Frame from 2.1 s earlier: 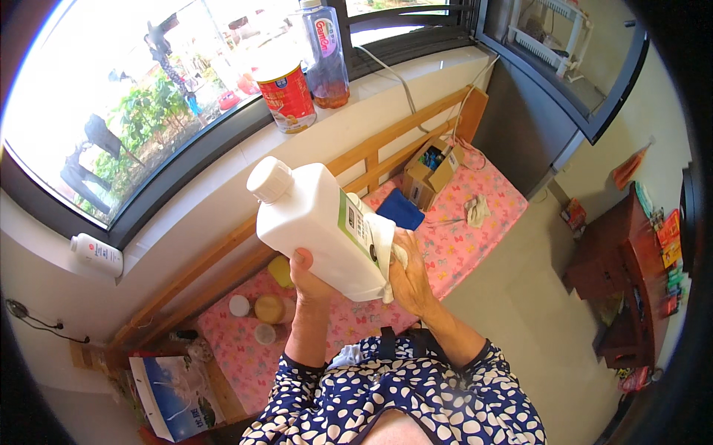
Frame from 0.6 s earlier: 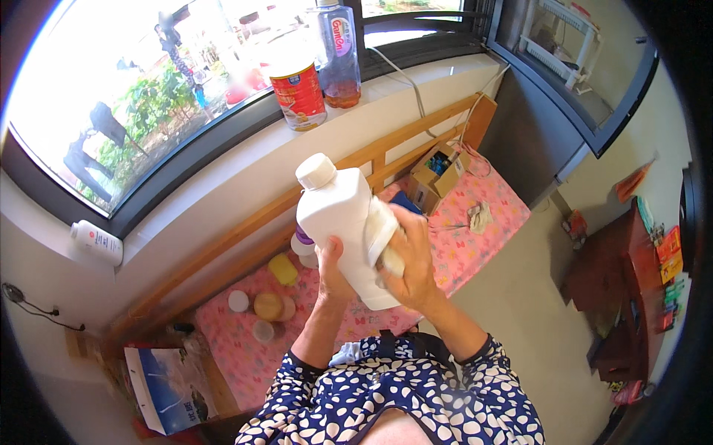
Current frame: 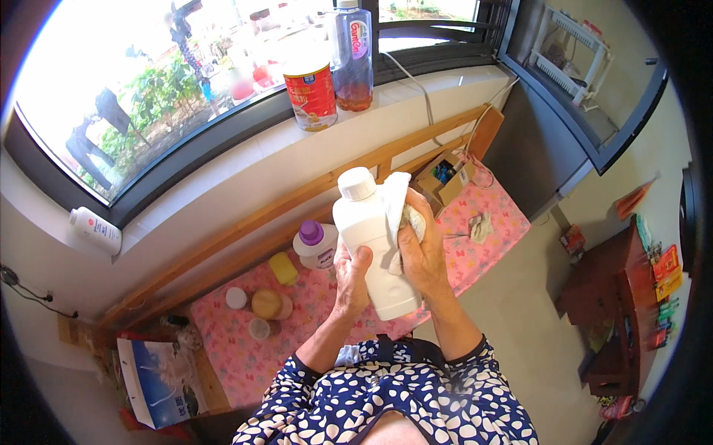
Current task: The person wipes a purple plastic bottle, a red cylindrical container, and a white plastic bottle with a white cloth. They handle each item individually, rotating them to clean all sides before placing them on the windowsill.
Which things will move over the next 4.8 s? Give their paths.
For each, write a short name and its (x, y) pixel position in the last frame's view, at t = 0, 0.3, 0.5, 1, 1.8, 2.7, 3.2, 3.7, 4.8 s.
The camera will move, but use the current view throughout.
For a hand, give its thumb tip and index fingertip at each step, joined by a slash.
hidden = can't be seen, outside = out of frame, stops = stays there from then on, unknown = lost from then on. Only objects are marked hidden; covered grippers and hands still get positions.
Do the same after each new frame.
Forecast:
white plastic bottle with green label: (374, 245) (384, 248) (373, 245) (380, 250) (359, 217) (383, 254) (357, 258) (357, 249) (370, 254)
white cloth: (401, 216) (414, 211) (396, 231) (415, 214) (404, 250) (422, 218) (399, 241) (398, 249) (407, 219)
left hand: (365, 248)/(365, 219) (377, 262)/(370, 231) (376, 257)/(363, 223) (369, 270)/(369, 234) (384, 247)/(341, 207) (389, 292)/(373, 243) (346, 283)/(357, 229) (337, 264)/(358, 217) (348, 274)/(364, 225)
right hand: (394, 223)/(398, 190) (417, 207)/(397, 195) (400, 242)/(395, 208) (419, 206)/(395, 199) (369, 266)/(404, 227) (420, 221)/(393, 207) (399, 243)/(390, 208) (394, 275)/(393, 232) (405, 229)/(394, 202)

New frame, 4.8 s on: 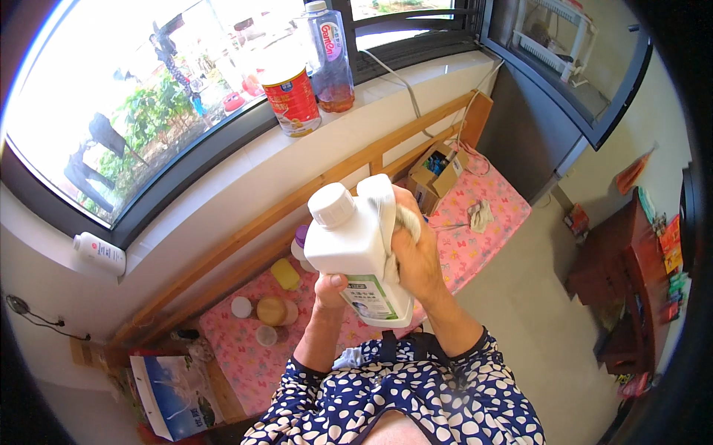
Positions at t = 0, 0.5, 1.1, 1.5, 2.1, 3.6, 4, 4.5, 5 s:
white plastic bottle with green label: (359, 254) (339, 242) (366, 243) (340, 222) (331, 211) (415, 180) (443, 190) (415, 180) (378, 175)
white cloth: (389, 216) (389, 244) (403, 221) (409, 265) (403, 263) (457, 192) (468, 164) (483, 208) (437, 237)
left hand: (337, 275)/(352, 225) (307, 254)/(327, 209) (341, 245)/(362, 201) (308, 221)/(331, 192) (322, 219)/(330, 199) (425, 198)/(417, 179) (441, 192)/(438, 179) (393, 178)/(403, 167) (344, 188)/(352, 156)
right hand: (386, 226)/(375, 200) (383, 251)/(380, 230) (391, 250)/(395, 199) (394, 285)/(401, 244) (388, 276)/(402, 234) (451, 211)/(455, 170) (467, 184)/(467, 142) (489, 196)/(477, 187) (447, 226)/(437, 209)

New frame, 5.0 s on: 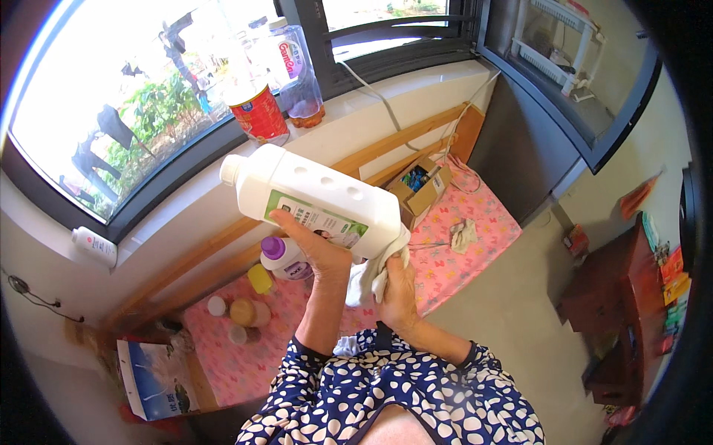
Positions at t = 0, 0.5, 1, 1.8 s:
white plastic bottle with green label: (313, 202) (315, 213) (309, 212) (335, 232)
white cloth: (377, 267) (381, 248) (388, 263) (379, 226)
left hand: (271, 216)/(294, 181) (266, 235)/(288, 190) (259, 239)/(280, 190) (300, 246)/(339, 212)
right hand: (388, 257)/(381, 237) (402, 214)/(380, 203) (405, 247)/(384, 229) (373, 250)/(375, 211)

